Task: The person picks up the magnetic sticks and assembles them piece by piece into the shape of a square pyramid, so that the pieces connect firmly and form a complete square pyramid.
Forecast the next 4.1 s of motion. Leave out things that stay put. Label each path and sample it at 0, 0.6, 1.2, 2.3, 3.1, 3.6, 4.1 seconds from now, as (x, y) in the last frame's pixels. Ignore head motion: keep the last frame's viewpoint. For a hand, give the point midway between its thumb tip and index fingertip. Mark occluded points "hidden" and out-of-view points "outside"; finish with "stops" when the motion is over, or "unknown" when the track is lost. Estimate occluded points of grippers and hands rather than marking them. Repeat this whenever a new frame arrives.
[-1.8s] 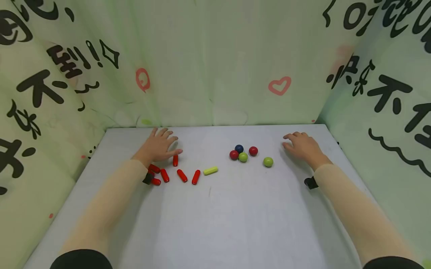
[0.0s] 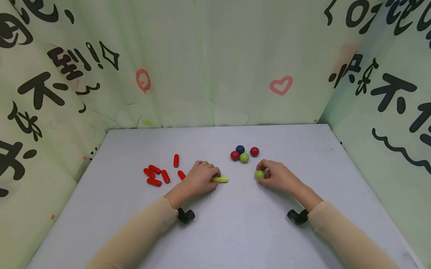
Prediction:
yellow-green magnetic stick: (221, 179) (228, 184) (232, 184) stops
green magnetic ball: (259, 175) (251, 181) (244, 184) (245, 184) (245, 184) (245, 184) (246, 178)
red magnetic ball: (235, 155) (235, 155) (235, 155) (235, 157) (222, 171) (218, 180) (223, 186)
left hand: (224, 179) (231, 183) (235, 183) (239, 156) (229, 172) (225, 180) (230, 186)
right hand: (263, 174) (253, 180) (246, 184) (247, 184) (246, 184) (246, 184) (249, 178)

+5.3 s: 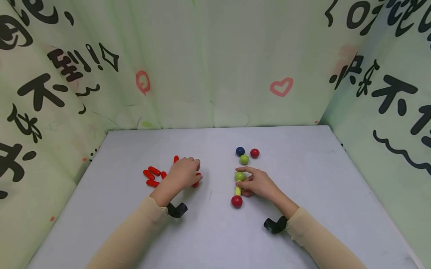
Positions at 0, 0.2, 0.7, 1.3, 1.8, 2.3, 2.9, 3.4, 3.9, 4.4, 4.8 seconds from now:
green magnetic ball: (244, 160) (244, 160) (244, 160) (244, 160) (244, 160) (244, 160) (244, 160) (234, 161) (215, 165) (211, 175) (213, 175)
red magnetic stick: (197, 179) (197, 179) (204, 179) (220, 177) (226, 176) stops
left hand: (205, 174) (203, 177) (211, 180) (227, 176) (233, 176) (231, 174) (241, 160) (238, 158) (223, 167) (219, 176) (222, 176)

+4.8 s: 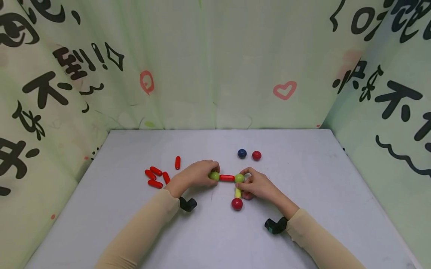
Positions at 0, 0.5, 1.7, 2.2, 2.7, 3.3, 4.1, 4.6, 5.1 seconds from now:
yellow-green magnetic stick: (238, 192) (236, 192) (227, 195) stops
green magnetic ball: (240, 179) (238, 177) (241, 195) stops
red magnetic ball: (237, 204) (233, 205) (214, 195) stops
green magnetic ball: (215, 176) (214, 175) (235, 171) stops
blue magnetic ball: (242, 154) (242, 154) (242, 154) (242, 154) (242, 154) (242, 154) (236, 155) (215, 164) (214, 170)
red magnetic stick: (227, 179) (226, 177) (237, 180) (237, 180) (238, 180) (238, 186) stops
red magnetic stick: hidden hidden (204, 174) (220, 171) (227, 170) stops
left hand: (223, 178) (210, 171) (209, 175) (225, 170) (231, 169) (230, 166) (240, 154) (221, 164) (221, 171)
right hand: (244, 180) (237, 176) (246, 177) (244, 177) (243, 178) (239, 170) stops

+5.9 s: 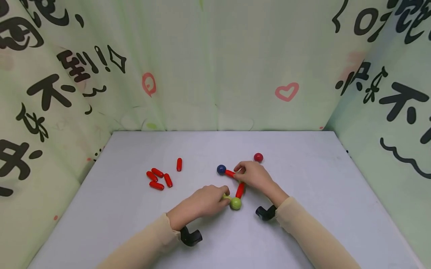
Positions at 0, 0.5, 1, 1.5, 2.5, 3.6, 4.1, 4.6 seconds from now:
yellow-green magnetic stick: (227, 198) (210, 189) (209, 189) (209, 185) stops
green magnetic ball: (236, 203) (212, 199) stops
red magnetic ball: (211, 183) (209, 175) stops
blue magnetic ball: (222, 170) (232, 170) stops
red magnetic stick: (240, 191) (224, 196) stops
red magnetic stick: (179, 164) (179, 164) (179, 164) (188, 161) (204, 156) (220, 170) stops
left hand: (235, 198) (222, 191) (220, 190) (194, 166) (210, 158) (225, 171) (227, 171) (215, 168)

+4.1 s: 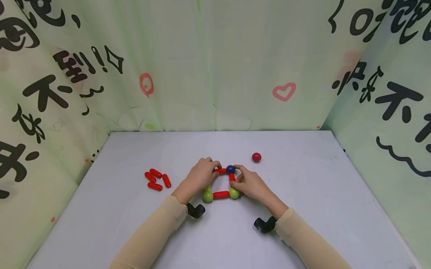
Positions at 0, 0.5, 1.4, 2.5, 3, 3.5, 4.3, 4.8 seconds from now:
yellow-green magnetic stick: (207, 188) (207, 188) (207, 188) (207, 188) (207, 188) (207, 188) (210, 183) (215, 177)
green magnetic ball: (207, 197) (207, 197) (207, 197) (207, 197) (207, 197) (207, 197) (204, 194) (205, 182)
red magnetic ball: (207, 173) (207, 173) (207, 173) (207, 173) (207, 173) (207, 173) (214, 173) (226, 172)
green magnetic ball: (234, 194) (234, 194) (234, 194) (234, 194) (234, 194) (234, 194) (230, 201) (218, 203)
blue magnetic ball: (230, 170) (230, 170) (230, 170) (230, 170) (230, 170) (230, 170) (237, 178) (241, 192)
red magnetic stick: (221, 195) (221, 195) (221, 195) (221, 195) (221, 195) (221, 195) (217, 198) (211, 192)
red magnetic stick: (232, 179) (232, 179) (232, 179) (232, 179) (232, 179) (232, 179) (234, 189) (230, 197)
red magnetic stick: (220, 171) (219, 171) (219, 171) (219, 171) (219, 171) (219, 171) (225, 175) (233, 181)
red magnetic stick: (166, 181) (166, 181) hidden (195, 169) (204, 162) (207, 164) (214, 164) (228, 164)
left hand: (225, 171) (213, 168) (177, 172) (202, 170) (211, 162) (210, 171) (208, 192) (208, 181)
right hand: (238, 174) (243, 171) (237, 169) (237, 172) (236, 171) (238, 168) (242, 173) (245, 181)

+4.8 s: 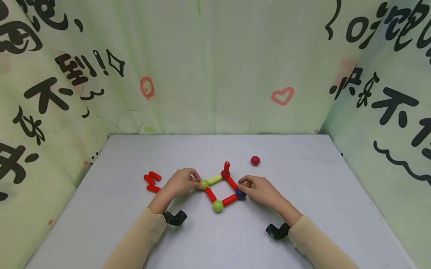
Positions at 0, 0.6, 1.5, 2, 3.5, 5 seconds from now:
yellow-green magnetic stick: (215, 179) (219, 177) (219, 177) (219, 177) (219, 177) (227, 182)
green magnetic ball: (204, 185) (207, 177) (207, 177) (207, 177) (207, 177) (220, 174)
red magnetic ball: (226, 175) (231, 177) (231, 177) (231, 177) (231, 177) (235, 194)
green magnetic ball: (218, 206) (208, 201) (208, 201) (208, 201) (208, 201) (201, 187)
blue magnetic ball: (240, 195) (235, 202) (235, 202) (235, 202) (235, 202) (215, 209)
red magnetic stick: (232, 184) (233, 190) (233, 190) (233, 190) (233, 190) (226, 201)
red magnetic stick: (227, 167) (234, 171) (234, 171) (234, 171) (234, 171) (238, 188)
red magnetic stick: (155, 176) (155, 176) (160, 177) (172, 174) (206, 169) (222, 166)
left hand: (207, 184) (201, 175) (165, 178) (182, 175) (213, 168) (206, 186)

